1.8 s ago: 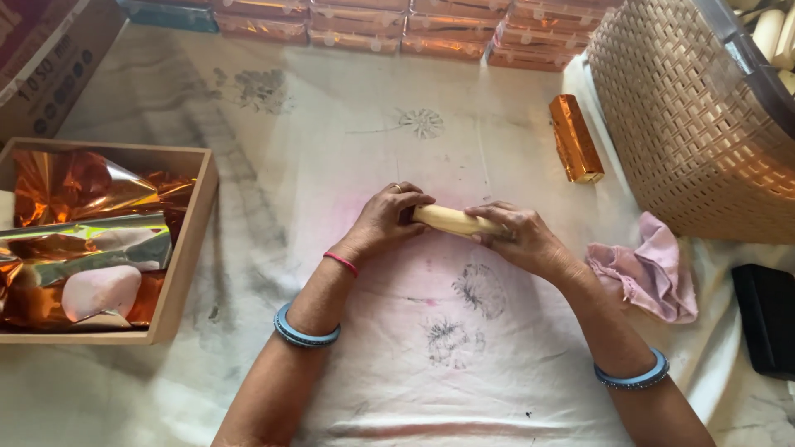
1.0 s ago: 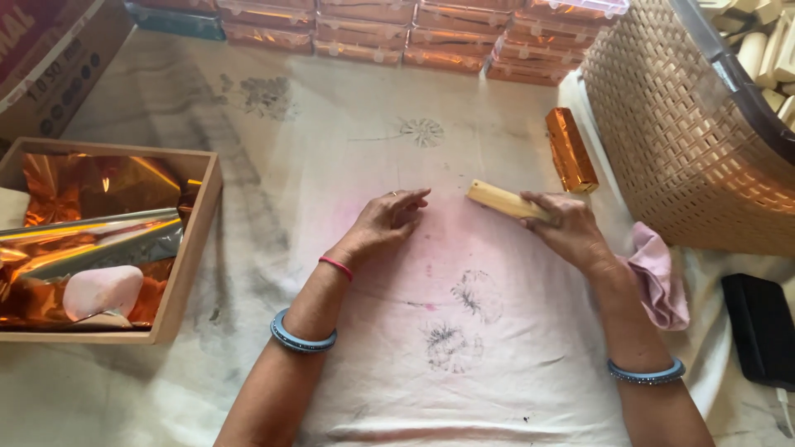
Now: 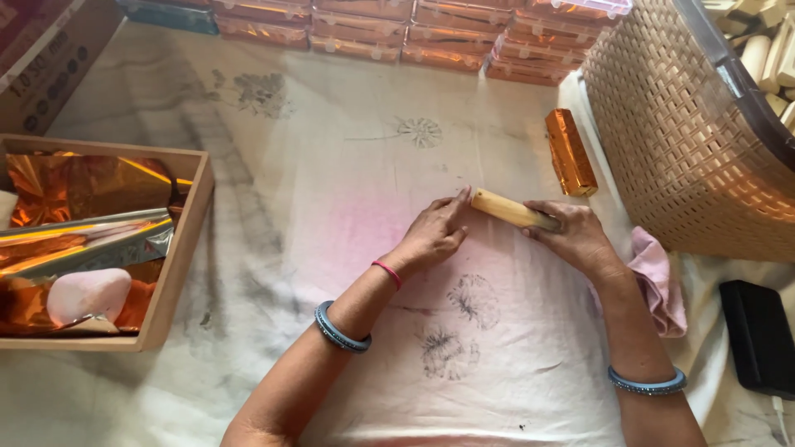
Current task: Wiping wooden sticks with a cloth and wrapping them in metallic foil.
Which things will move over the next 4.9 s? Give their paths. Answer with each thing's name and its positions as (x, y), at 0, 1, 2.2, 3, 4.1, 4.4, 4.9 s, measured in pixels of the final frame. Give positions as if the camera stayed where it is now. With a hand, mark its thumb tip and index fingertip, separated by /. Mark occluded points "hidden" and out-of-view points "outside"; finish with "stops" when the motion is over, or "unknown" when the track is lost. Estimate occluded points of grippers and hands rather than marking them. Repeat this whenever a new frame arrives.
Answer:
orange and silver foil sheet: (87, 246) (92, 225) (63, 197) (14, 189) (409, 205) (401, 213) (472, 250)
left hand: (465, 231)/(466, 186) (102, 237)/(87, 202) (24, 185)/(25, 178) outside (399, 184)/(421, 181) (386, 189)/(401, 170) (463, 247)/(462, 237)
right hand: (525, 233)/(531, 204) (492, 228)/(517, 179) (492, 234)/(504, 188) (490, 234)/(503, 188) (458, 229)/(470, 192) (460, 233)/(462, 194) (486, 216)/(488, 190)

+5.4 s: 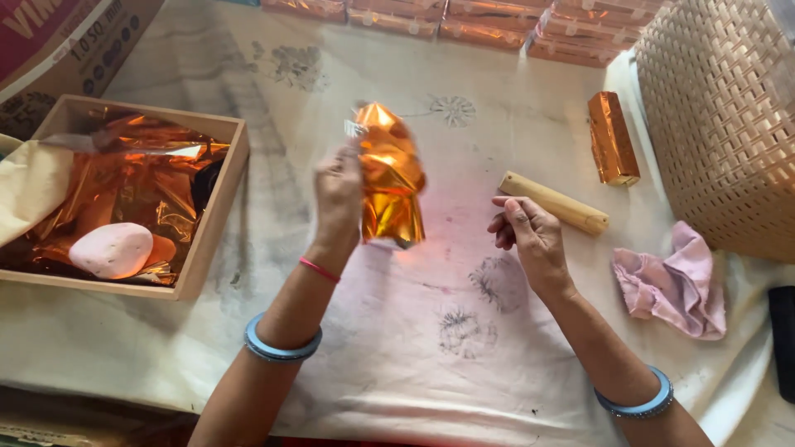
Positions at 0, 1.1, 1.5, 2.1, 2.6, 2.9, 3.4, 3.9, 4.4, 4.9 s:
pale wooden stick: (554, 204) (554, 204) (554, 204) (554, 204) (554, 204) (554, 204) (554, 204) (554, 204) (542, 201) (538, 200)
orange and silver foil sheet: (388, 176) (439, 231) (437, 229) (432, 220) (430, 237) (430, 224) (425, 224) (427, 222) stops
left hand: (362, 148)/(377, 152) (454, 257)/(456, 224) (444, 252)/(440, 212) (462, 284)/(449, 214) (465, 291)/(458, 224) (448, 283)/(459, 227) (437, 277)/(455, 227) (454, 290)/(459, 230) stops
right hand: (511, 204)/(493, 203) (509, 208)/(515, 191) (484, 225)/(496, 190) (518, 213)/(523, 195) (527, 204)/(544, 178) (474, 230)/(476, 204) (441, 182)/(448, 145) (472, 170)/(475, 140) (542, 215)/(548, 187) (540, 216)/(544, 185)

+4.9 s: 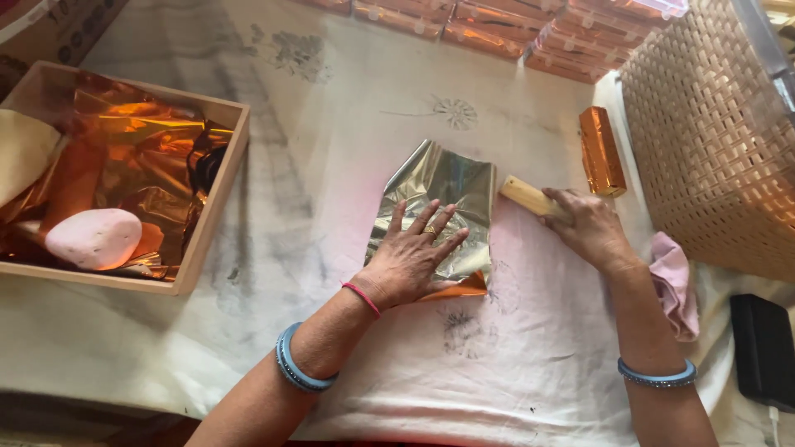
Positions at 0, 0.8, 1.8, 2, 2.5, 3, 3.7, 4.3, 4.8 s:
pale wooden stick: (542, 204) (419, 256) (442, 213) (438, 197) (429, 191) (424, 189) (435, 194) (445, 198) (438, 194)
orange and silver foil sheet: (437, 217) (435, 227) (432, 217) (431, 221) (423, 220) (433, 226) (441, 198) (440, 221) (437, 207)
left hand: (463, 283)/(465, 228) (458, 287)/(460, 253) (459, 290)/(457, 238) (458, 289)/(458, 228) (442, 282)/(452, 237) (431, 216)/(422, 213) (403, 197)/(412, 178) (416, 217)/(410, 175) (397, 199)/(412, 174)
right hand: (540, 219)/(545, 189) (443, 272)/(426, 233) (455, 227)/(455, 190) (445, 215)/(441, 181) (437, 206)/(435, 176) (438, 210)/(434, 175) (492, 184)/(488, 164) (455, 184)/(468, 165) (465, 181)/(464, 168)

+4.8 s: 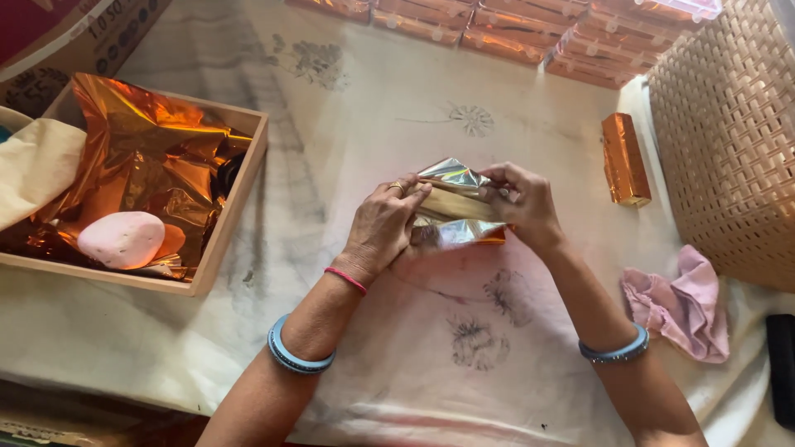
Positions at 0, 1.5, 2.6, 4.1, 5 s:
orange and silver foil sheet: (453, 217) (438, 230) (444, 232) (463, 230) (495, 215)
left hand: (413, 209)/(428, 184) (398, 184)/(401, 173) (401, 197)/(412, 186) (401, 207)/(416, 195) (460, 226)/(479, 164)
right hand: (482, 192)/(481, 179) (480, 232)/(476, 222) (486, 224)/(484, 214) (478, 220)/(477, 203) (471, 234)/(475, 177)

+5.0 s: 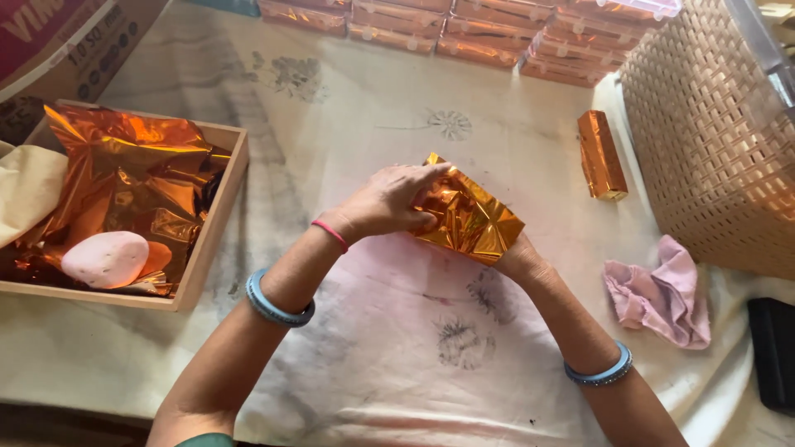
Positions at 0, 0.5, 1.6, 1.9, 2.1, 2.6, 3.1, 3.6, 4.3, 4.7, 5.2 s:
orange and silver foil sheet: (467, 214) (448, 214) (447, 207) (451, 222) (452, 224) (442, 224) (453, 211) (455, 214) (448, 211) (461, 212) (460, 212)
left hand: (433, 226)/(449, 164) (431, 194)/(436, 131) (443, 261)/(440, 263) (478, 324)/(479, 302) (479, 355)/(501, 308) (491, 329)/(483, 304) (432, 170)/(436, 163) (443, 235)/(417, 237) (428, 190)/(442, 175) (423, 196)/(435, 185) (424, 204)/(436, 188)
right hand: (443, 233)/(445, 177) (446, 236)/(451, 190) (479, 211)/(481, 186) (477, 211)/(482, 186) (478, 211)/(480, 187) (477, 212)/(479, 188) (475, 212)/(479, 188) (475, 216)/(477, 190) (472, 217)/(478, 189) (479, 218)/(478, 192) (493, 202)/(485, 198)

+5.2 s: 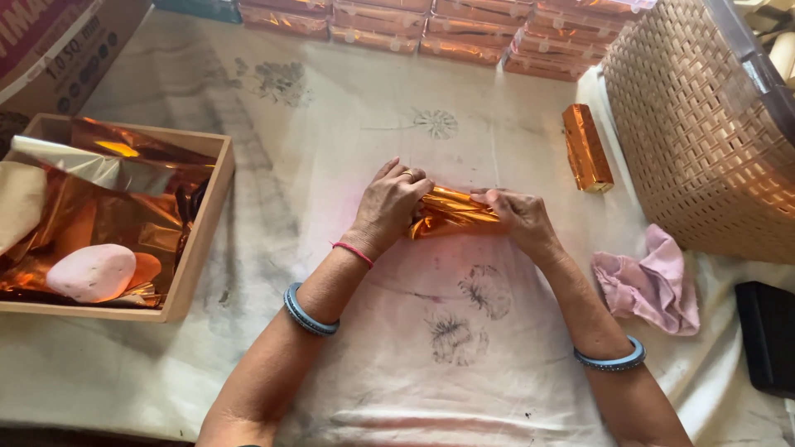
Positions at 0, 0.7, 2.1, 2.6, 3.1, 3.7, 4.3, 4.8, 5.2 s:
orange and silver foil sheet: (453, 212) (452, 213) (442, 232) (435, 233) (443, 235) (444, 236) (449, 227) (461, 227) (459, 232)
left hand: (417, 205)/(428, 189) (417, 202)/(425, 193) (471, 318)/(459, 278) (471, 317)/(462, 274) (477, 333)/(484, 284) (482, 324)/(480, 274) (474, 309)/(470, 265) (440, 213)/(442, 197) (436, 229)/(441, 209)
right hand: (485, 201)/(478, 197) (486, 207)/(479, 186) (461, 217)/(454, 194) (460, 228)/(456, 202) (464, 224)/(459, 196) (473, 228)/(466, 207) (478, 226)/(472, 199) (479, 230)/(472, 206) (479, 233)/(470, 205)

